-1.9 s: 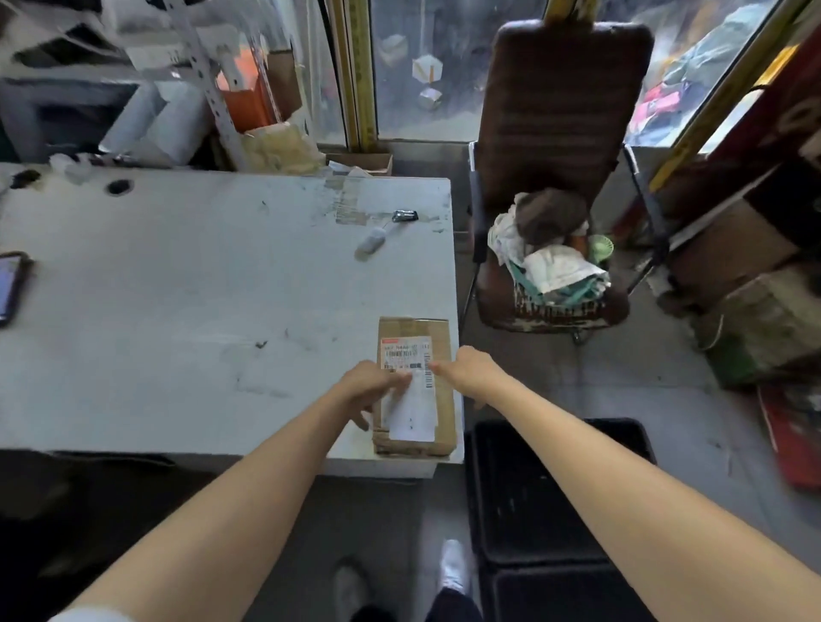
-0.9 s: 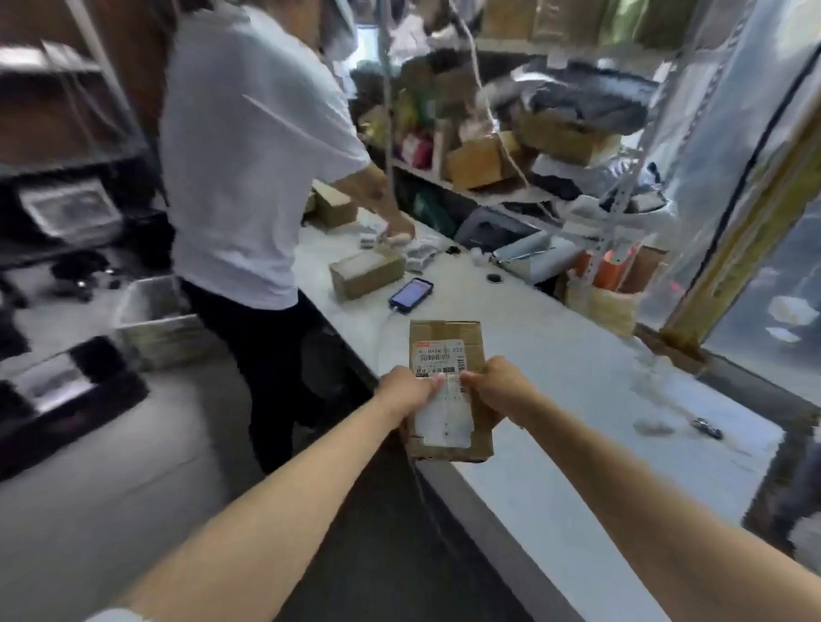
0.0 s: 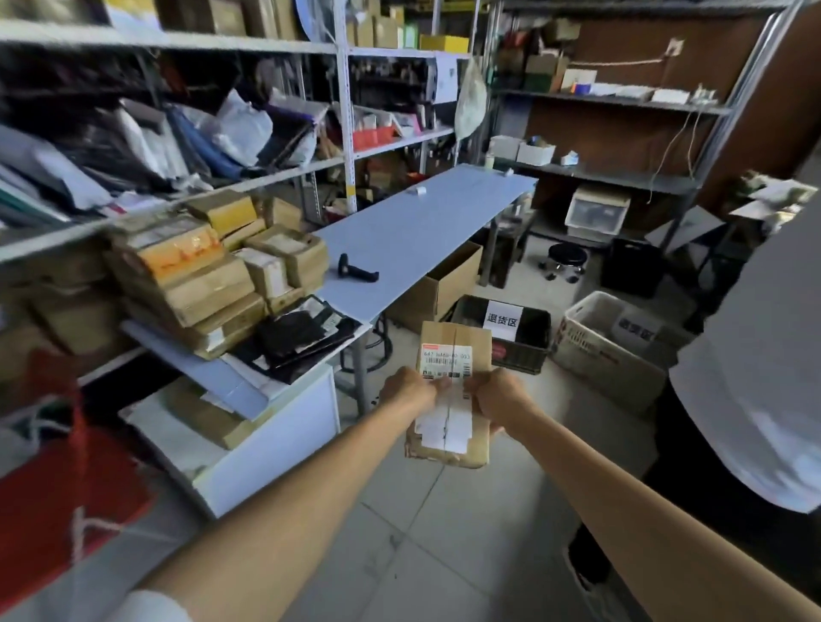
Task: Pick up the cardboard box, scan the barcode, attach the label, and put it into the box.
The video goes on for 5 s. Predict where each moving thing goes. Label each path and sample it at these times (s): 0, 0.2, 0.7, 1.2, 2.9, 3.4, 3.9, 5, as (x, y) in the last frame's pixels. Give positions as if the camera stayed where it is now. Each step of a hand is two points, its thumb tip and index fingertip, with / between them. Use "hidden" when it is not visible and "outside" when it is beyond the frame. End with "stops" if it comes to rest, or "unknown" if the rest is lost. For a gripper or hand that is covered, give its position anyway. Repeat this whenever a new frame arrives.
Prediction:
small narrow cardboard box: (450, 394) (451, 349) (438, 260) (397, 233) hidden (384, 257) (381, 243) (369, 250)
black handheld barcode scanner: (357, 269) (357, 269) (357, 269) (357, 269) (347, 264) (362, 219) (384, 210) (388, 205)
left hand: (447, 374)/(427, 377) (447, 331)/(427, 343) (434, 249)/(422, 264) (390, 227)/(386, 242) unknown
right hand: (472, 379)/(468, 390) (466, 332)/(465, 344) (450, 247)/(450, 254) (398, 220)/(405, 226) (353, 269)/(348, 267) (361, 221)/(358, 223) (379, 212)/(382, 213) (382, 207)/(383, 210)

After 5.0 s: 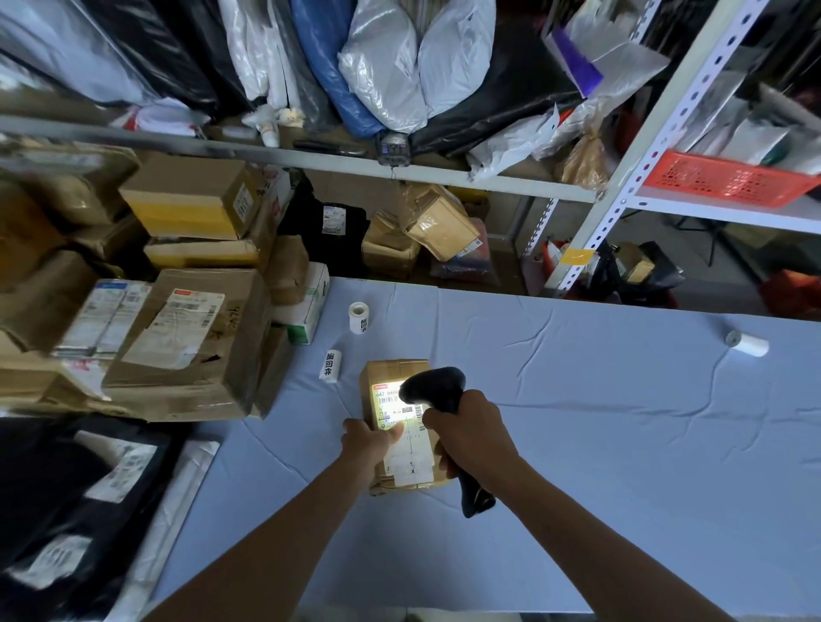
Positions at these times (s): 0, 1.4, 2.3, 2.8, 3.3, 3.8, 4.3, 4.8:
small narrow cardboard box: (404, 427) (388, 450) stops
black handheld barcode scanner: (452, 430) (469, 387) (457, 386) stops
curled white label strip: (331, 367) (331, 367) (385, 331) (379, 323) (369, 328) (367, 324) (356, 322) (348, 334)
left hand: (399, 426)/(366, 429) (339, 384)/(321, 393) (402, 339)/(375, 337) (365, 332)/(361, 332) (353, 316)/(349, 324) (355, 320)/(368, 324) (349, 312)/(359, 319) (341, 325)/(348, 329)
right hand: (431, 420)/(435, 424) (459, 411)/(470, 386) (391, 325)/(399, 314) (386, 317)/(393, 317) (376, 318)/(375, 318) (350, 317)/(363, 317) (362, 302)/(362, 315) (340, 338)/(343, 320)

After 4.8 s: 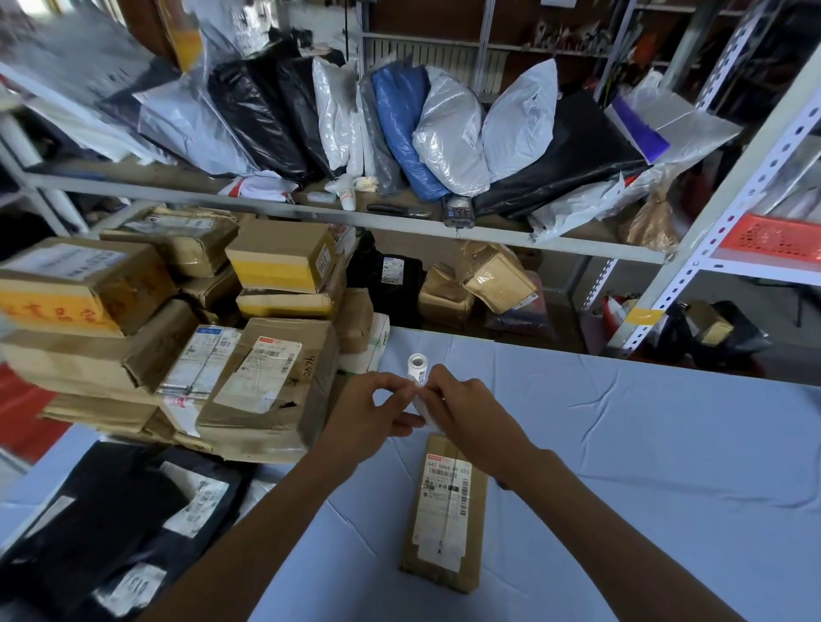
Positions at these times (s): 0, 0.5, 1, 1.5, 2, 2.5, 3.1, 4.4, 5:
small narrow cardboard box: (445, 513) (445, 513) (445, 513) (445, 513) (445, 513) (445, 513) (450, 504) outside outside
curled white label strip: (421, 394) (422, 404) (408, 406) (393, 480) (397, 473) (400, 466) stops
white sticker with black characters: hidden hidden hidden (461, 447) (457, 427) (453, 495) (438, 531) outside outside
left hand: (415, 385)/(419, 388) (412, 392)/(410, 396) (393, 402)/(387, 404) (398, 450)/(364, 466) (448, 424)/(453, 431) (433, 483)/(426, 499) (429, 532)/(422, 511) outside outside
right hand: (413, 398)/(415, 379) (430, 381)/(436, 390) (431, 390)/(438, 403) (471, 429)/(473, 441) (472, 470)/(464, 452) (470, 505)/(483, 489) (452, 531)/(480, 513) unknown

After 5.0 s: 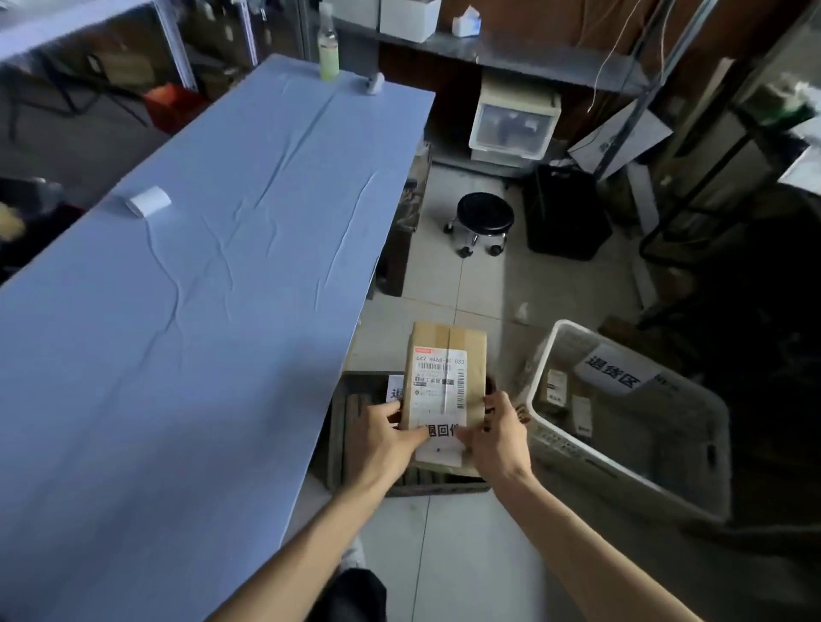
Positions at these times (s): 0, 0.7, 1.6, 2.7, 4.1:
small narrow cardboard box: (444, 398) (403, 419) hidden hidden hidden
white sticker with black characters: (440, 430) (404, 436) hidden hidden hidden
left hand: (428, 431)/(430, 410) (390, 430)/(377, 415) (408, 353)/(403, 334) unknown
right hand: (458, 428)/(475, 407) (414, 428)/(418, 427) (428, 340)/(429, 325) unknown

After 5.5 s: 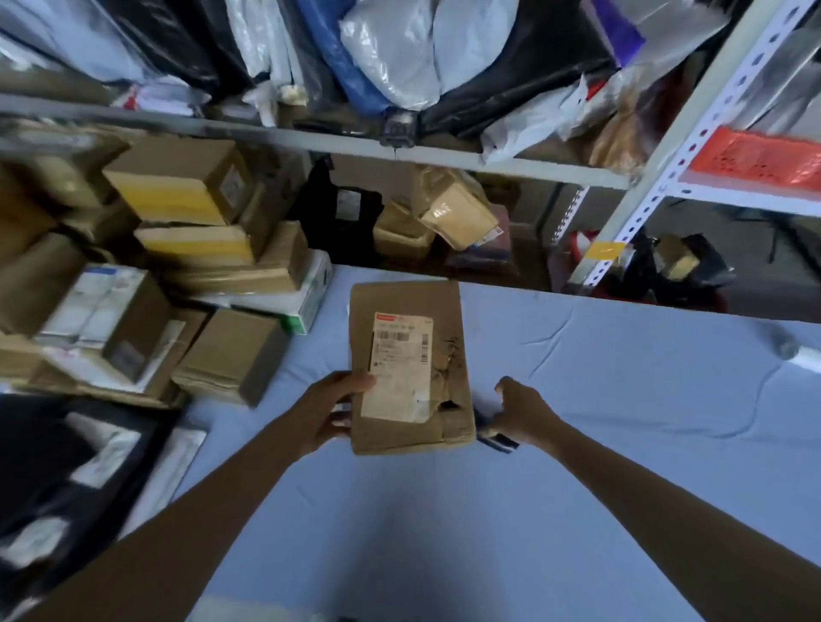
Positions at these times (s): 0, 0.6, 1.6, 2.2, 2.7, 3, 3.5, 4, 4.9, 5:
black handheld barcode scanner: (494, 433) (501, 375) (482, 377) (533, 405) (520, 421) (520, 449) stops
curled white label strip: (333, 409) (333, 409) (333, 409) (333, 409) (333, 411) (397, 341) (435, 319) (425, 340) stops
larger torn cardboard box: (409, 367) (405, 384) (431, 377) (453, 424) stops
left hand: (377, 383)/(379, 391) (372, 406)/(372, 408) (405, 384)/(403, 397) (396, 395)/(397, 409) (347, 430)/(336, 392) (407, 371)/(400, 318) (422, 330)/(426, 295) (419, 338)/(412, 319) (419, 333)/(406, 305) (423, 332)/(412, 300)
right hand: (483, 433)/(500, 399) (483, 369)/(490, 368) (457, 362)/(459, 366) (509, 404)/(531, 402) (501, 442)/(525, 423) (447, 339)/(458, 333) (434, 329)/(435, 319) (439, 342)/(442, 334) (433, 338)/(435, 327) (436, 340)/(439, 326)

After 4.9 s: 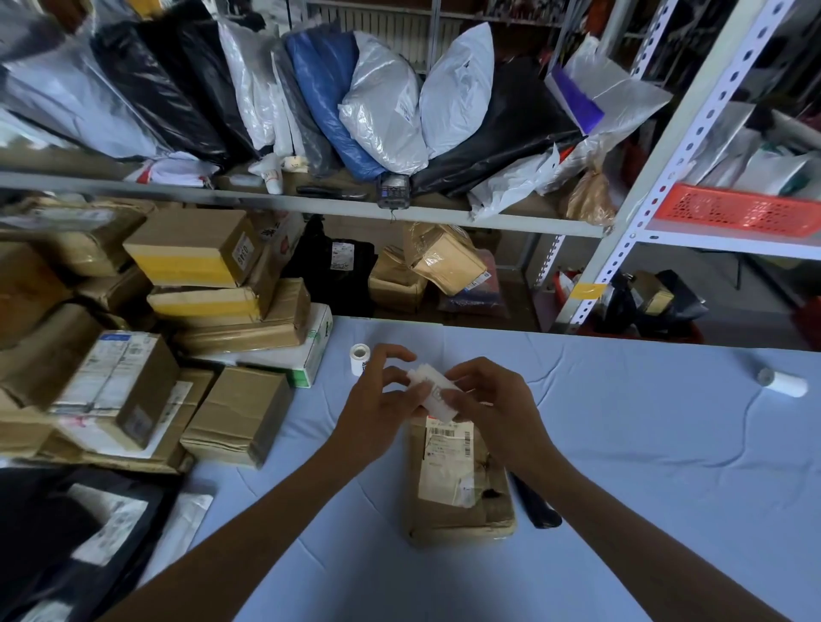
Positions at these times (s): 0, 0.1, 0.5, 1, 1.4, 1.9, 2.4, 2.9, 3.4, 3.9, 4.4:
curled white label strip: (435, 391) (437, 391) (440, 390) (433, 418) (421, 428) (415, 431) (423, 443) (406, 453) (401, 470) (391, 446) (387, 450)
left hand: (429, 386)/(415, 361) (433, 385)/(421, 356) (435, 391)/(431, 370) (432, 418)/(419, 397) (424, 424)/(403, 411) (418, 426)/(408, 407) (414, 431)/(402, 423) (404, 434)/(388, 432) (403, 433)/(389, 432) (385, 407)/(379, 422) (384, 427)/(377, 421)
right hand: (442, 390)/(443, 379) (445, 392)/(447, 378) (439, 392)/(444, 377) (442, 390)/(434, 393) (421, 402)/(422, 398) (422, 398)/(422, 399) (419, 418)/(408, 406) (402, 421)/(406, 411) (401, 409)/(402, 418) (390, 419)/(397, 414) (407, 409)/(401, 418)

